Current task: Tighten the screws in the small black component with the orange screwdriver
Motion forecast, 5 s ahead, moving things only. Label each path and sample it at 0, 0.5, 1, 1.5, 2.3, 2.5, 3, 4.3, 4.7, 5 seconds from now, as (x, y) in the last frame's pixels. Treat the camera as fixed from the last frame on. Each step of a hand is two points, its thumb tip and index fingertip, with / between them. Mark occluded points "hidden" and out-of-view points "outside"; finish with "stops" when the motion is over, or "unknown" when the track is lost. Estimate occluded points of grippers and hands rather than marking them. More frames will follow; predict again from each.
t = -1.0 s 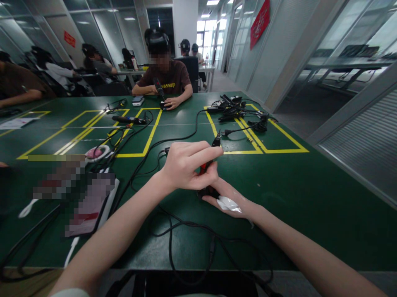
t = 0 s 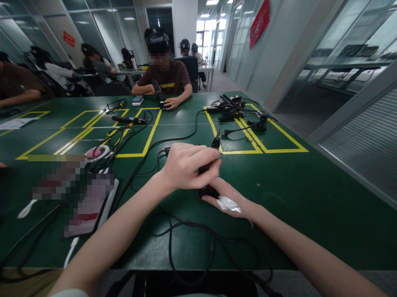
left hand: (215, 161)/(216, 164) (217, 163)/(217, 162) (218, 162)/(221, 158) (214, 159)/(215, 162) (214, 160)/(214, 164) (219, 163)/(211, 165) (214, 159)/(212, 165) (221, 162)/(217, 157) (224, 164)/(213, 161) (220, 159)/(221, 152)

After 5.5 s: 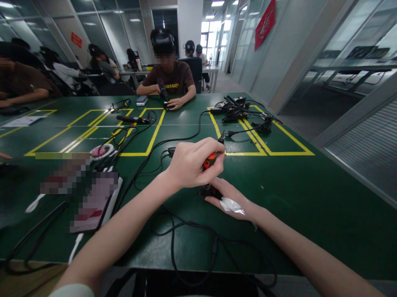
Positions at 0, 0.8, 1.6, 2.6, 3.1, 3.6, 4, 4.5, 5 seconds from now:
left hand: (222, 157)/(221, 159) (223, 166)/(225, 161) (222, 164)/(225, 156) (220, 162)/(215, 162) (220, 153)/(218, 156) (221, 155)/(218, 157) (217, 160)/(217, 163) (221, 156)/(208, 161) (218, 165)/(226, 164)

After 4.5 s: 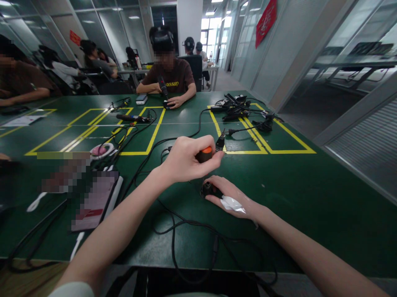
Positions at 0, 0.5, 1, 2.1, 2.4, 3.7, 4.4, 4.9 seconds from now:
orange and black screwdriver: (204, 157) (210, 161) (205, 160) (208, 168) (211, 165) (202, 166) (207, 163) (205, 168)
left hand: (221, 154)/(208, 160) (219, 164)/(227, 162) (223, 164)/(221, 154) (213, 186)/(208, 176) (210, 184)/(214, 179) (205, 188)/(203, 183) (203, 186)/(204, 186) (208, 190)/(200, 184)

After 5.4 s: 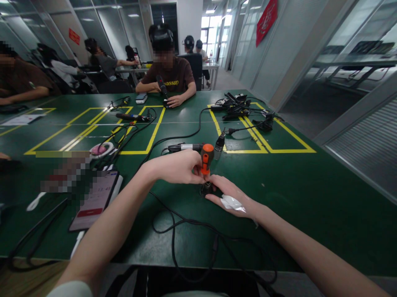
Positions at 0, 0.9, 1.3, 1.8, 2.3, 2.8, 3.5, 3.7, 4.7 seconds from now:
orange and black screwdriver: (207, 163) (204, 162) (209, 163) (203, 162) (200, 167) (203, 161) (208, 163) stops
left hand: (204, 182)/(205, 183) (205, 183)/(207, 182) (204, 182)/(204, 182) (206, 184)/(202, 180) (201, 185)/(211, 181) (207, 181)/(211, 172) stops

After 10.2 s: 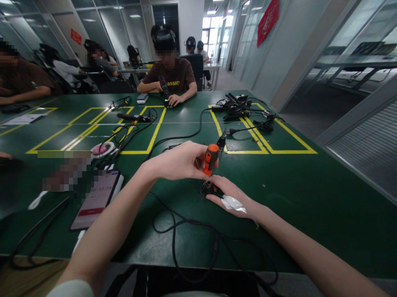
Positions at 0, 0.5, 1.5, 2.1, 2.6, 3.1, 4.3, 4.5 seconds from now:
left hand: (211, 179)/(214, 171) (211, 181)/(208, 174) (210, 178)/(215, 171) (216, 181)/(211, 172) (217, 179)/(212, 163) (210, 175)/(205, 161) stops

